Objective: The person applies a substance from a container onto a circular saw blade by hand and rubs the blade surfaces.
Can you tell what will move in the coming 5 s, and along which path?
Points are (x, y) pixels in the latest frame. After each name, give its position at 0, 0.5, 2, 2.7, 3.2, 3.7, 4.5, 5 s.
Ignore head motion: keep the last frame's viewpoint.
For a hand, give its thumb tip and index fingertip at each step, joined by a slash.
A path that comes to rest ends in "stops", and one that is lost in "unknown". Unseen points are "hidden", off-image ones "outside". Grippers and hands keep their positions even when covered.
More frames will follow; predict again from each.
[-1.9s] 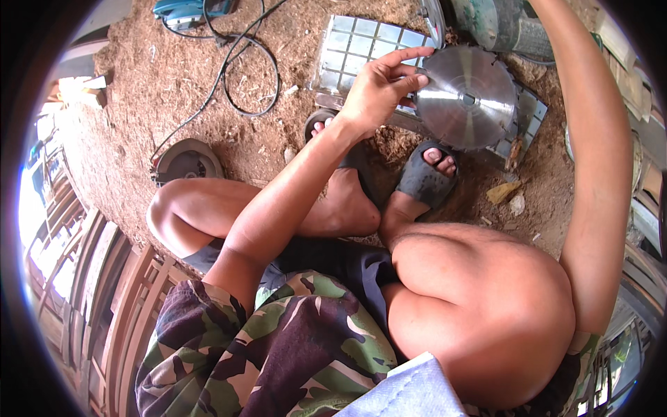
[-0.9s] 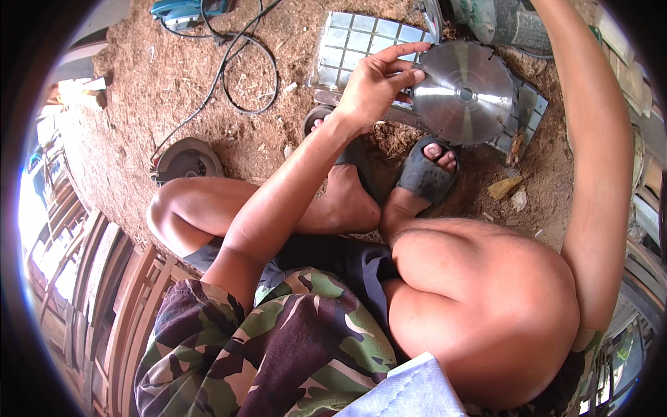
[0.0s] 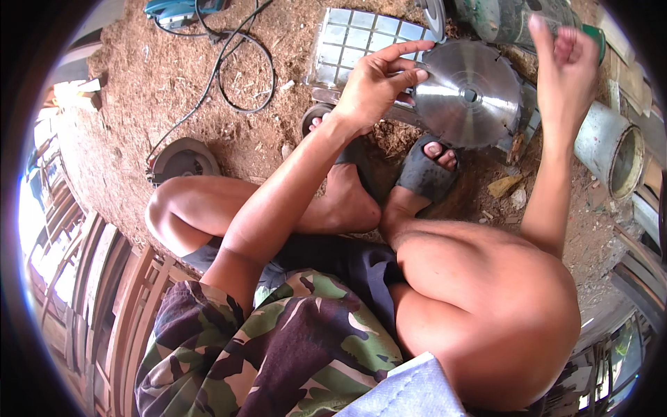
right hand: (529, 18)/(549, 19) (486, 65)/(490, 58) (485, 61)/(490, 53) (485, 62)/(491, 54) stops

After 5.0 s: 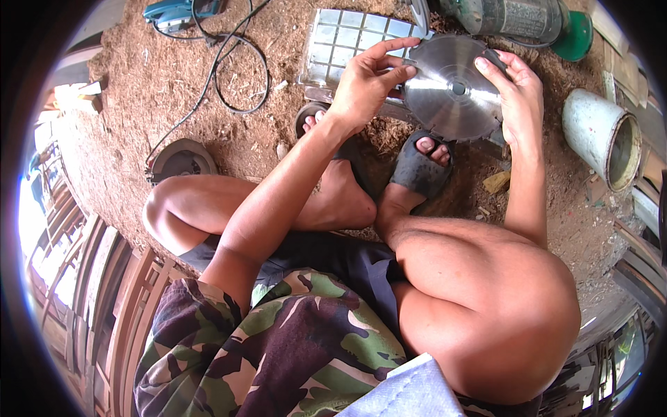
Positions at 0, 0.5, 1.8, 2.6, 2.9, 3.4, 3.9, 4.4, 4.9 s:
steel circular saw blade: (459, 89) (444, 102) (455, 87) stops
left hand: (415, 74)/(415, 45) (411, 67)/(404, 52) (413, 70)/(413, 41) (417, 68)/(418, 41) (417, 70)/(417, 42) (418, 69)/(416, 40) (418, 70)/(416, 41) (416, 72)/(415, 45) (417, 70)/(412, 45)
right hand: (480, 61)/(484, 53) (466, 77)/(463, 69) (473, 52)/(476, 42) (475, 49)/(478, 39) (475, 50)/(479, 40) (475, 49)/(480, 39) (474, 49)/(480, 40) (472, 56)/(476, 50) (479, 51)/(478, 50)

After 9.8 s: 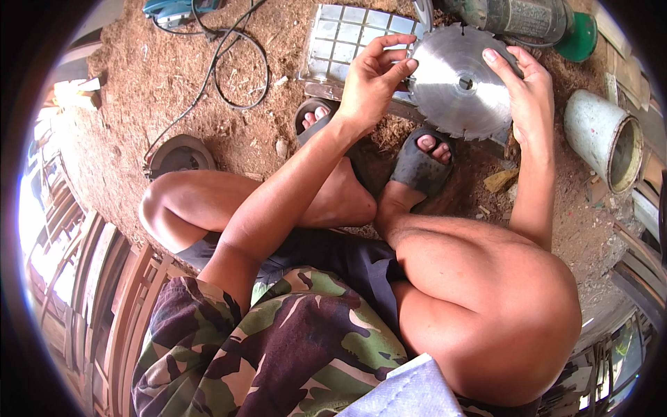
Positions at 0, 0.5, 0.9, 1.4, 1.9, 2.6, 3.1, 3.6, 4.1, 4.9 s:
steel circular saw blade: (465, 82) (464, 83) (465, 83) (464, 83) (464, 83) (463, 85) (460, 93) (461, 99) (462, 100) (464, 84)
right hand: (487, 51)/(491, 48) (488, 52)/(492, 48) (487, 52)/(495, 46) (488, 53)/(492, 49) (488, 52)/(491, 50) (488, 55)/(492, 54) (483, 75)/(492, 82) (479, 88)/(491, 99) (487, 62)/(491, 60) (490, 47)/(492, 43)

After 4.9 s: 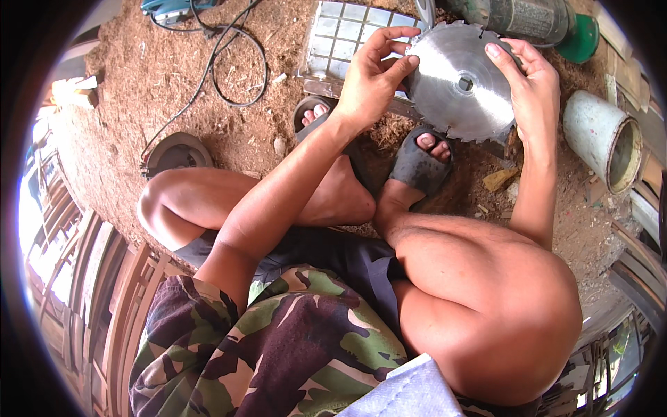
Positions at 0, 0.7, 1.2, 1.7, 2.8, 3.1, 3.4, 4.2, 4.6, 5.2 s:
steel circular saw blade: (465, 83) (465, 80) (466, 79) (467, 80) (471, 92) (492, 107) (497, 110) (502, 115) (503, 118) (488, 123)
left hand: (419, 62)/(417, 36) (424, 62)/(420, 34) (423, 61)/(421, 34) (424, 62)/(422, 34) (419, 67)/(417, 39) (423, 72)/(421, 45) (426, 77)/(409, 39) (433, 84)/(407, 44) (442, 95)/(422, 48) (446, 96)/(438, 52)
right hand: (491, 46)/(492, 43) (490, 45)/(492, 38) (489, 45)/(492, 39) (492, 44)/(494, 39) (503, 59)/(506, 56) (539, 102)/(552, 91) (548, 110)/(564, 99) (558, 112)/(571, 98) (569, 116)/(575, 99) (537, 87)/(537, 72)

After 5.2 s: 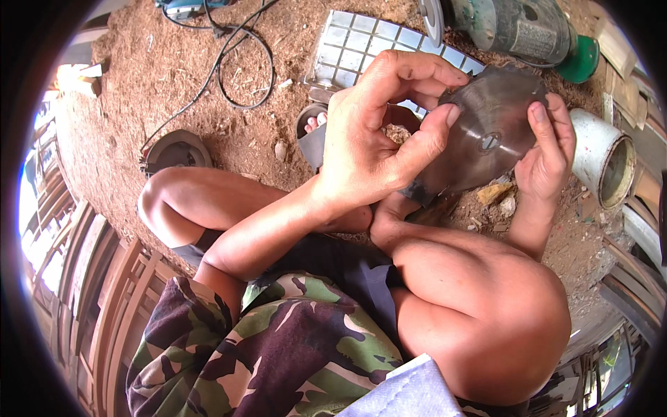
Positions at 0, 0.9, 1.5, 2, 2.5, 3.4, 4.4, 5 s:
steel circular saw blade: (488, 140) (459, 120) (463, 109) (462, 109) (466, 105) (465, 100) stops
left hand: (451, 114)/(447, 72) (422, 92)/(420, 69) (423, 85)/(418, 64) (423, 84)/(418, 64) (426, 80)/(421, 61) (426, 75)/(420, 57) stops
right hand: (536, 107)/(537, 92) (487, 84)/(486, 76) (484, 71)/(485, 63) (482, 71)/(483, 63) (485, 66)/(486, 59) (480, 61)/(484, 56) (482, 62)/(489, 58) (483, 62)/(489, 59)

